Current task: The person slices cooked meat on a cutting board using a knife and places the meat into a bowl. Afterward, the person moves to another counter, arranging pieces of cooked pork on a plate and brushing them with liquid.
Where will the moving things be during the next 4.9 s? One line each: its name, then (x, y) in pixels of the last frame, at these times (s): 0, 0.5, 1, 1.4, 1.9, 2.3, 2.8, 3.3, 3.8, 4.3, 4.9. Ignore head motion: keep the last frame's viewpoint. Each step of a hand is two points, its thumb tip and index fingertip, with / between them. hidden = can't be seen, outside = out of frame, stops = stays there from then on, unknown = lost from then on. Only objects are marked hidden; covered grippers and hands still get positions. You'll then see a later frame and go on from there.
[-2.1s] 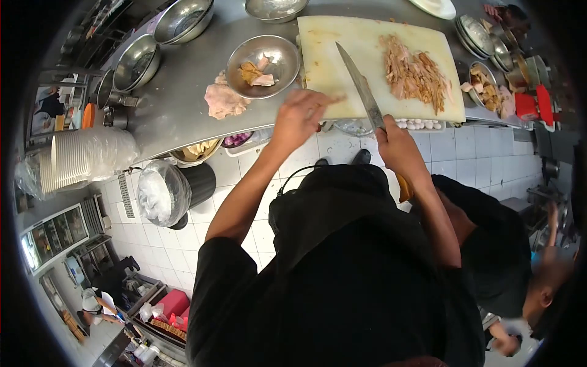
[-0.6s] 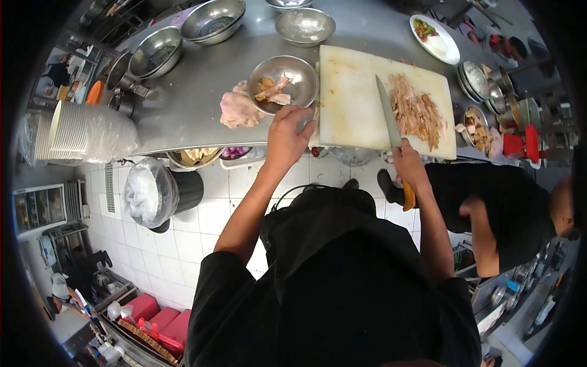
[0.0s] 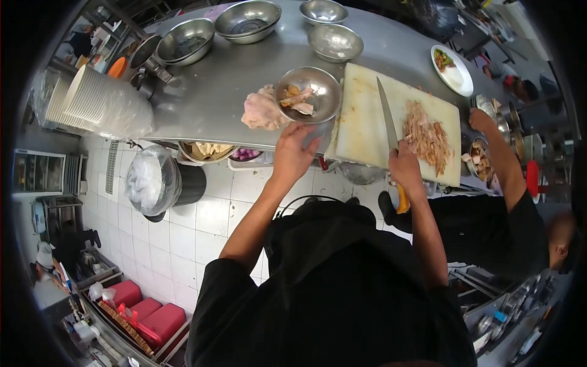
large knife with orange handle: (393, 139) (386, 131) (382, 123) (384, 128) (387, 136) (387, 136) (387, 136) (387, 136) (387, 136) (387, 136) (389, 131)
wet shallow steel bowl: (335, 42) (335, 42) (336, 41) (347, 3) (319, 19) (429, 59) (502, 121) (502, 129) stops
small steel bowl: (323, 12) (323, 12) (323, 12) (323, 12) (321, 21) (443, 65) (514, 133) hidden hidden hidden hidden
pale piece of cooked meat: hidden hidden hidden hidden hidden hidden hidden hidden (476, 144) (479, 129) (371, 128)
left hand: (318, 137)/(314, 125) (310, 127)/(306, 119) (322, 44)/(314, 49) (327, 6)/(323, 11) (309, 26)/(304, 27) (414, 50)/(416, 52) (504, 123)/(503, 121) (492, 151)/(491, 145) (476, 143)/(477, 139) (483, 130)/(479, 123) (368, 130)/(368, 123)
right hand: (392, 147)/(397, 145) (382, 139)/(394, 135) (376, 150)/(388, 142) (378, 152)/(390, 144) (392, 168)/(403, 160) (429, 204)/(434, 198) (462, 218)/(462, 215) (465, 218)/(465, 214) (463, 215)/(464, 211) (455, 210)/(456, 204) (377, 166)/(390, 149)

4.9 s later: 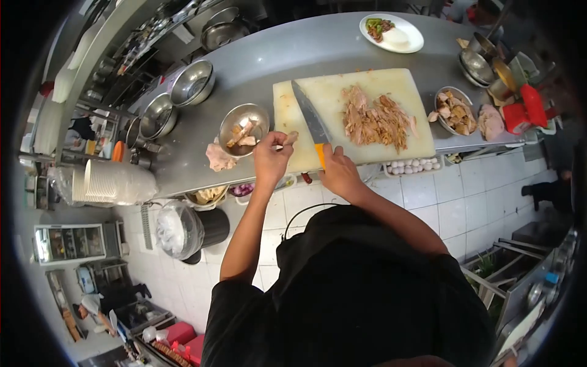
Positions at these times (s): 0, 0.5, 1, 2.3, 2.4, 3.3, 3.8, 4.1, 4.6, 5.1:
large knife with orange handle: (318, 131) (337, 140) (331, 143) (322, 129) (317, 125) (320, 138) (319, 130) (320, 139) stops
pale piece of cooked meat: (290, 139) (319, 141) (319, 141) (317, 142) (317, 141) (314, 140) (318, 142) (314, 139) (318, 135) (319, 139)
left hand: (288, 141)/(286, 135) (314, 139)/(316, 134) (315, 137)/(312, 132) (312, 136)/(312, 133) stops
right hand: (317, 169)/(325, 147) (346, 157)/(350, 140) (338, 159)/(342, 146) (326, 144)/(335, 138) (321, 140)/(332, 134) (318, 151)/(331, 144) (324, 148)/(335, 143) (319, 153)/(331, 149) (325, 158)/(335, 152) (324, 158)/(335, 153)

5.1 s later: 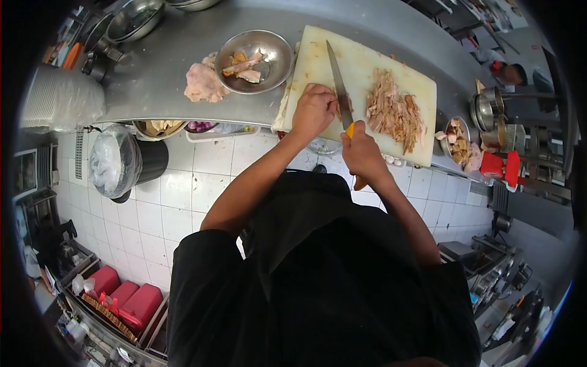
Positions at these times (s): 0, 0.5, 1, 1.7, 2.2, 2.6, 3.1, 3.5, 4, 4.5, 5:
large knife with orange handle: (346, 113) (350, 93) (381, 113) (472, 196) (475, 194) (473, 192) (471, 193) (470, 188) (467, 182) (431, 168) (369, 179)
pale piece of cooked meat: (341, 108) (341, 106) (397, 88) hidden hidden hidden hidden hidden hidden hidden hidden
browned piece of meat with skin: hidden hidden hidden hidden hidden hidden (456, 127) (473, 137) (494, 121) (359, 72) (312, 98)
left hand: (333, 100)/(334, 98) (335, 99)/(337, 96) (333, 95)/(336, 85) (471, 150)/(472, 136) (466, 134)/(465, 128) (461, 149)/(455, 131) (464, 128)/(458, 118) (479, 136)/(476, 130) (497, 117)/(493, 112) (363, 75)/(355, 67) (308, 104)/(297, 89)
right hand: (344, 133)/(355, 131) (348, 111)/(359, 112) (378, 129)/(386, 125) (467, 204)/(463, 206) (473, 201)/(467, 203) (470, 199)/(465, 202) (469, 200)/(463, 203) (467, 196)/(462, 198) (465, 190)/(459, 191) (427, 186)/(425, 186) (365, 204)/(373, 198)

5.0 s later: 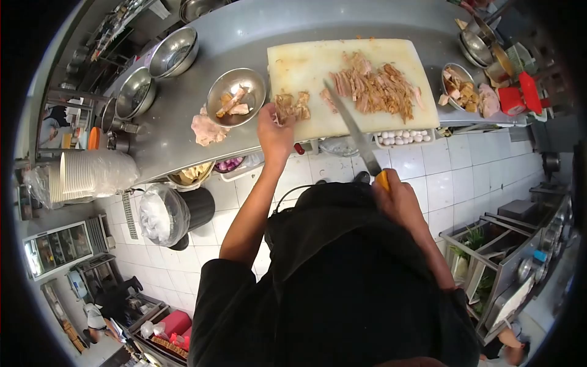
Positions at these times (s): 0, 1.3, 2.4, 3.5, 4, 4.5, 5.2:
large knife with orange handle: (371, 160) (367, 156) (334, 117) (320, 99) (318, 97) (318, 108) (325, 107)
browned piece of meat with skin: (293, 107) (293, 107) (310, 99) (304, 104) (305, 105) stops
left hand: (291, 114)/(277, 106) (294, 120)/(290, 107) (313, 107)/(312, 102) (302, 108)/(300, 99) stops
right hand: (374, 185)/(383, 178) (372, 175)/(381, 167) (338, 132)/(348, 127) (322, 111)/(334, 106) (319, 111)/(329, 101) (318, 123)/(331, 108) (328, 122)/(332, 99)

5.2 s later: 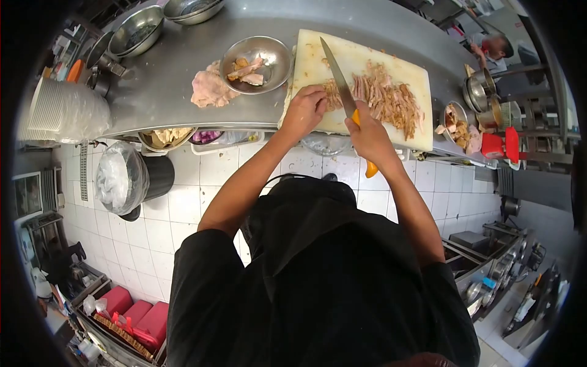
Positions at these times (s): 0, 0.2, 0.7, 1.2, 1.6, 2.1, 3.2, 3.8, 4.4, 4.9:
large knife with orange handle: (349, 104) (340, 108) (335, 88) (334, 107) (338, 102) (335, 90) (332, 108) (341, 95) (365, 115) (407, 111)
left hand: (324, 98)/(325, 91) (325, 98)/(325, 90) (327, 101)/(327, 93) (326, 97)/(325, 92) (323, 96)/(323, 91) (323, 94)/(322, 90) (320, 93)/(320, 92) (326, 99)/(328, 93) (303, 116)/(304, 108) (374, 98)/(372, 92)
right hand: (349, 119)/(357, 99) (342, 122)/(348, 93) (337, 98)/(344, 71) (334, 126)/(342, 97) (338, 116)/(345, 87) (335, 101)/(341, 72) (332, 122)/(340, 91) (340, 109)/(351, 79) (362, 129)/(376, 103) (409, 136)/(416, 123)

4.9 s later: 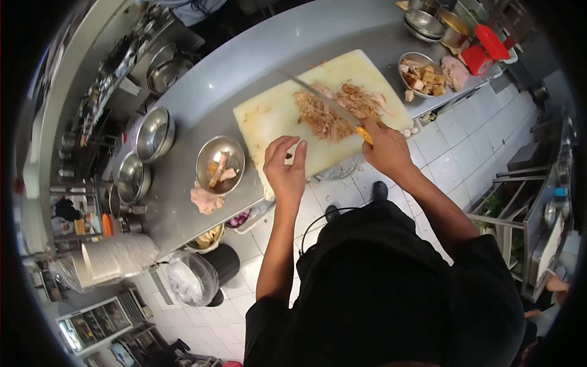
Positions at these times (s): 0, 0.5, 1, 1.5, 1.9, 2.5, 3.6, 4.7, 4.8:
large knife with orange handle: (349, 118) (407, 129) (425, 130) (426, 125) (424, 126) (425, 126) (422, 132) (410, 131) (403, 131)
chunk of golden-skinned meat: hidden hidden (406, 82) (428, 79) (412, 76) (416, 76) (405, 57) stops
flat pale slice of meat: hidden hidden hidden hidden hidden hidden (423, 75) (367, 56) (323, 93)
left hand: (303, 141)/(298, 136) (425, 83)/(424, 72) (406, 68)/(408, 62) (441, 85)/(431, 63) (421, 79)/(420, 67) (420, 83)/(424, 71) (428, 78)/(418, 71) (359, 45)/(352, 41) (312, 85)/(308, 82)
right hand: (367, 140)/(366, 122) (423, 150)/(422, 140) (440, 150)/(439, 142) (442, 145)/(438, 134) (439, 144)/(435, 134) (440, 144)/(437, 135) (436, 149)/(434, 140) (423, 152)/(420, 139) (414, 151)/(412, 136)

